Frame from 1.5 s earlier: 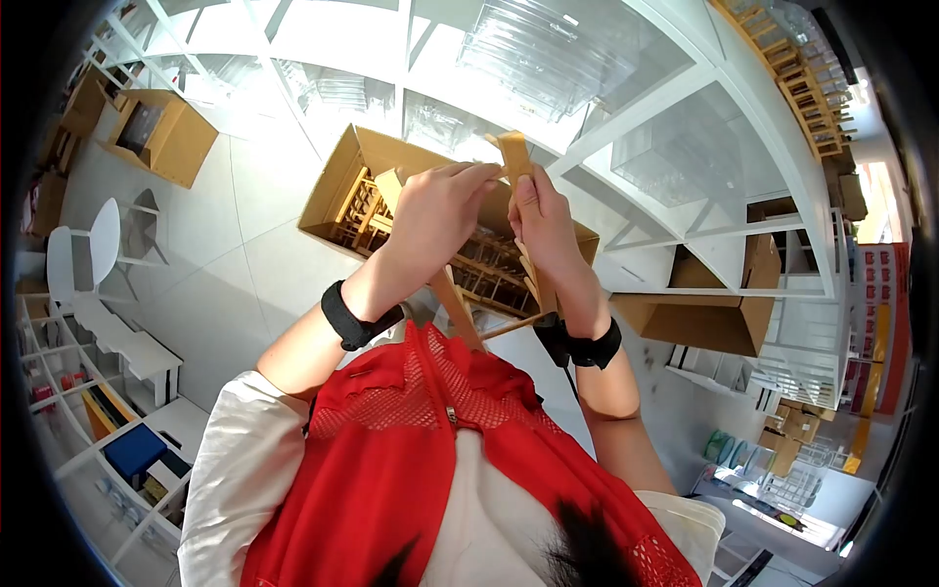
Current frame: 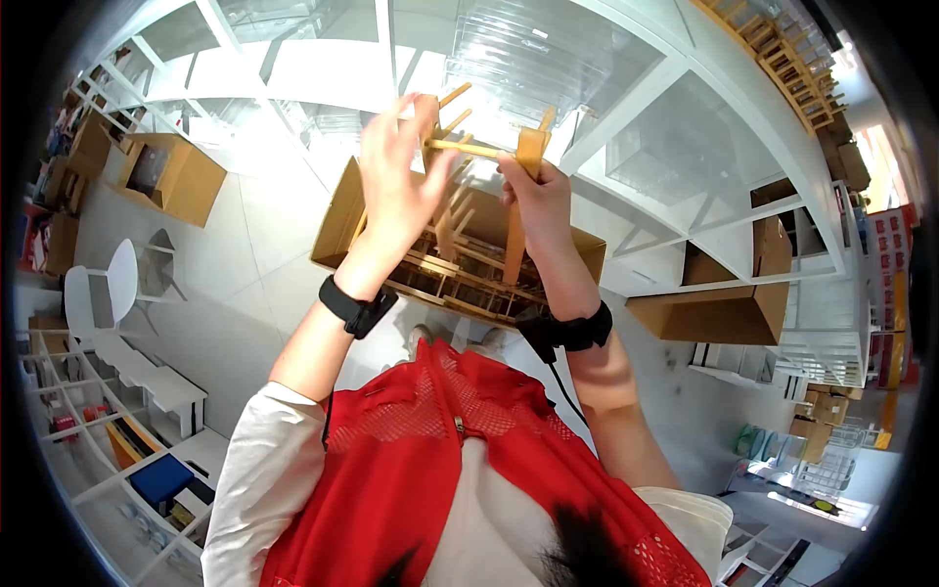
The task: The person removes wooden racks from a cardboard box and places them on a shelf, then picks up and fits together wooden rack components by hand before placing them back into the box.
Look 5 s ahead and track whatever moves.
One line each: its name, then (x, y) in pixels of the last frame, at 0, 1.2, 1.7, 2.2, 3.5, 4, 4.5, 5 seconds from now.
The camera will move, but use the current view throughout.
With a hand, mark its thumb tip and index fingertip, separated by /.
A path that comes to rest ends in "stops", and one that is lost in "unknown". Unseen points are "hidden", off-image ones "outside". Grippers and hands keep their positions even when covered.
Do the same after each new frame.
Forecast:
wooden peg rack: (478, 191) (487, 198) (469, 210) (466, 202) (551, 239) (527, 261) (520, 267) (519, 267)
left hand: (452, 149)/(425, 98) (435, 161)/(430, 159) (417, 170)/(411, 170) (429, 199)/(405, 150) (514, 294)/(518, 271) (475, 308)/(474, 300) (476, 303)/(478, 295) (479, 299)/(479, 293)
right hand: (498, 160)/(499, 176) (512, 166)/(515, 188) (495, 179)/(496, 197) (498, 174)/(495, 186) (515, 271)/(520, 269) (532, 283)/(528, 277) (529, 289)/(524, 278) (523, 297)/(521, 286)

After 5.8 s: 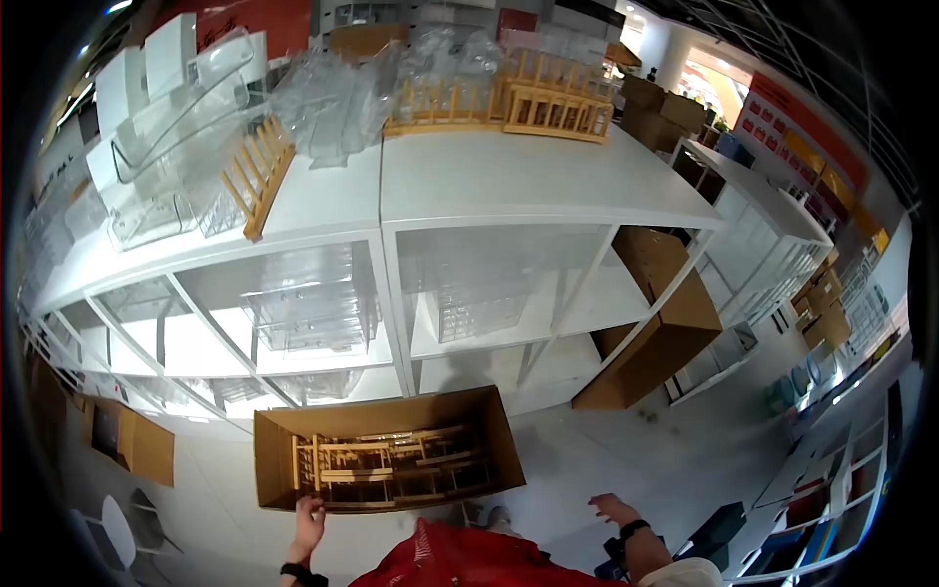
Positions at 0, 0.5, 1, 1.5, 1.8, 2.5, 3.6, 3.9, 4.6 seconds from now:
wooden peg rack: (558, 76) (558, 76) (560, 79) (545, 81) (565, 91) (585, 112) (573, 70) (556, 49) (596, 29)
wooden peg rack: (558, 91) (558, 91) (566, 94) (549, 97) (569, 110) (572, 131) (580, 125) (577, 119) (580, 97)
wooden peg rack: (558, 117) (558, 117) (577, 117) (569, 121) (595, 135) (617, 161) (653, 166) stops
left hand: (322, 510)/(319, 503) (506, 216)/(526, 195) (546, 103)/(554, 86) (548, 107)/(551, 91) (567, 120)/(574, 99) (545, 124)/(564, 106) (612, 149)/(615, 125) (608, 142)/(606, 127) (601, 121)/(614, 108)
right hand: (587, 511)/(586, 506) (703, 323)/(702, 311) (621, 118)/(616, 96) (597, 114)/(584, 97) (625, 137)/(614, 114) (652, 153)/(637, 130) (627, 46)/(619, 47) (591, 6)/(588, 12) outside

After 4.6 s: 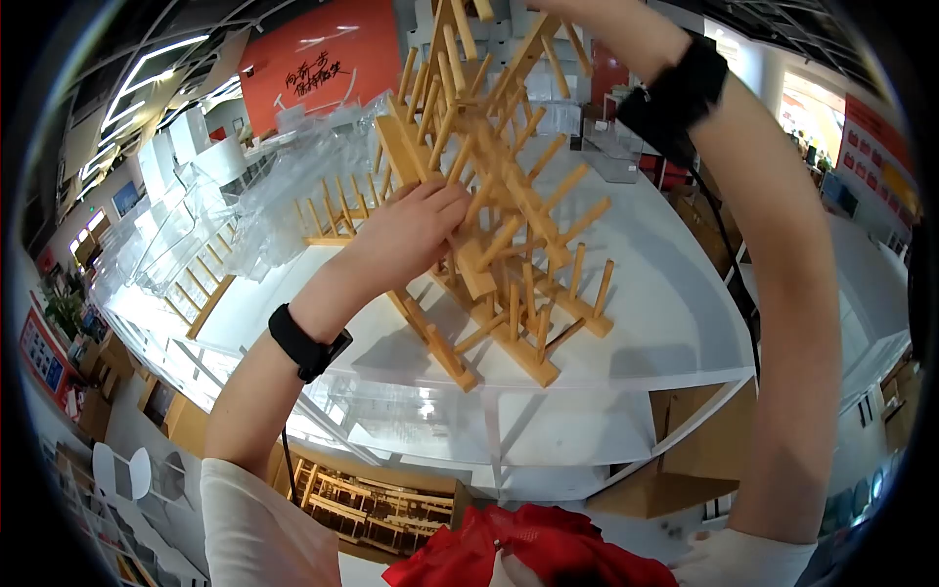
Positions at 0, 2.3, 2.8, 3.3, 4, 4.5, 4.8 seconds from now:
wooden peg rack: (491, 59) hidden (537, 8) (375, 490) (306, 555) (331, 568) (355, 576)
wooden peg rack: (469, 183) hidden (234, 250) (194, 524) (196, 575) outside outside

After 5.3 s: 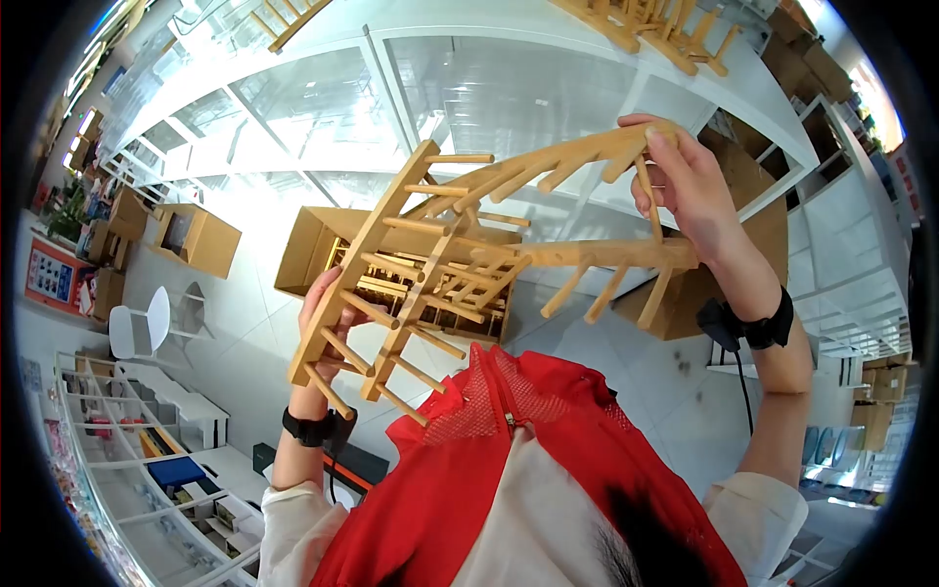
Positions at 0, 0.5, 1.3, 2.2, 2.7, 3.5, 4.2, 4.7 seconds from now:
wooden peg rack: (569, 213) (589, 207) (576, 191) (485, 181) (479, 186) (528, 247) (548, 273) (542, 261)
wooden peg rack: (393, 279) (406, 272) (399, 191) (394, 212) (393, 212) (428, 245) (415, 254) (416, 244)
left hand: (347, 308)/(337, 268) (323, 279)/(339, 245) (348, 245)/(355, 241) (392, 275)/(389, 246) (378, 271)/(369, 258) (438, 286)/(430, 268) (420, 292)/(410, 268) (428, 289)/(419, 259)
right hand: (654, 129)/(620, 127) (670, 122)/(639, 119) (677, 250)/(636, 194) (563, 266)/(570, 236) (555, 269)/(558, 237) (510, 263)/(508, 239) (512, 266)/(506, 247) (509, 250)/(507, 234)

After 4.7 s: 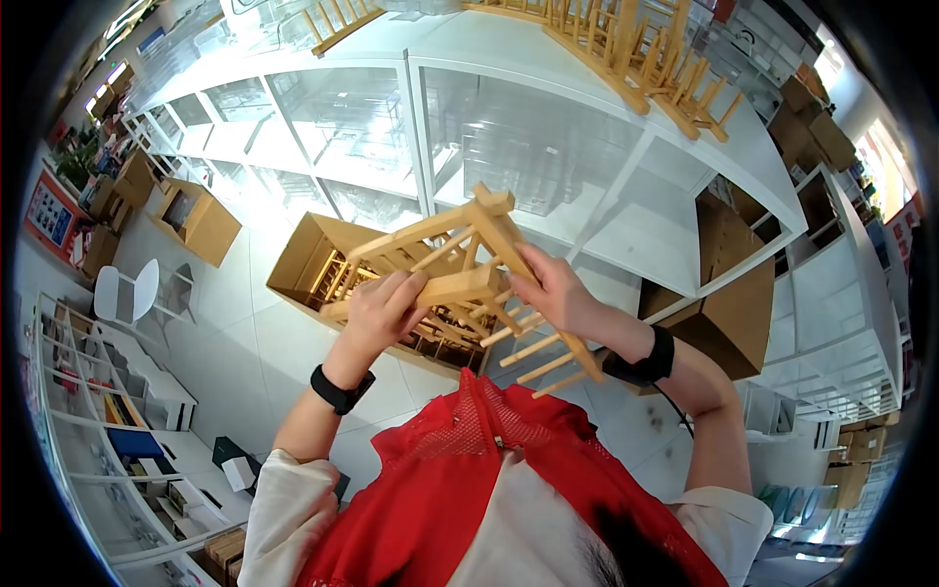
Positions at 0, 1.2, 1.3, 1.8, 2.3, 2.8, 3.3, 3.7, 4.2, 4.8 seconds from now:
wooden peg rack: (534, 293) (531, 320) (527, 324) (487, 302) (421, 262) (386, 273) (426, 301) (442, 316) (430, 311) (420, 297)
wooden peg rack: (423, 261) (423, 288) (419, 289) (405, 281) (386, 276) (344, 259) (384, 283) (401, 296) (394, 294) (379, 288)
left hand: (426, 305)/(423, 275) (482, 312)/(463, 280) (488, 308)/(461, 281) (468, 308)/(451, 286) (364, 316)/(365, 275) (330, 270)/(332, 267) (367, 282)/(371, 280) (382, 303)/(383, 299) (380, 296)/(381, 292) (364, 291)/(362, 291)
right hand: (506, 279)/(506, 265) (487, 271)/(471, 265) (483, 273)/(465, 268) (468, 262)/(466, 226) (425, 256)/(419, 228) (387, 272)/(397, 276) (433, 303)/(441, 303) (450, 324)/(457, 323) (434, 318)/(442, 322) (429, 305)/(436, 307)

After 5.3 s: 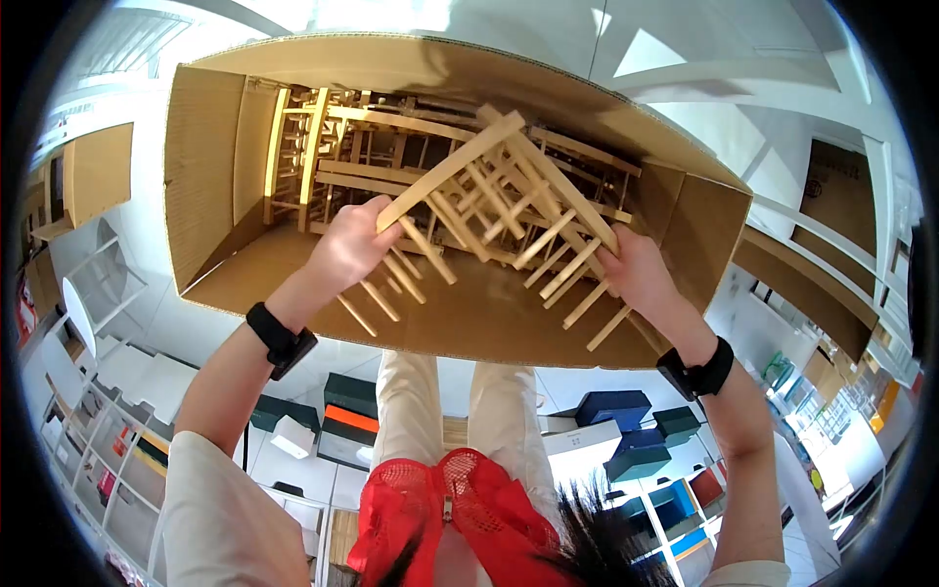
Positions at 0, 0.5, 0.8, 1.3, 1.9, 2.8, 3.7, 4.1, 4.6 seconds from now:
wooden peg rack: (558, 213) (532, 207) (512, 204) (557, 233) (550, 248) (534, 253) (532, 222) (591, 261) (568, 272)
wooden peg rack: (437, 198) (464, 199) (457, 214) (423, 227) (424, 245) (455, 259) (444, 242) (471, 219) (468, 246)
left hand: (401, 224)/(390, 222) (454, 227)/(452, 234) (453, 239)/(453, 253) (355, 269)/(353, 252) (374, 310)/(365, 307) (413, 270)/(419, 217) (371, 254)/(359, 197) (412, 238)/(408, 221) (411, 288)/(394, 274)
right hand: (596, 251)/(609, 246) (561, 252)/(580, 254) (551, 252)/(569, 249) (610, 281)/(623, 271) (592, 352)/(608, 326) (594, 328)/(596, 304) (593, 296)/(611, 285) (623, 320)/(624, 318) (597, 328)/(594, 326)

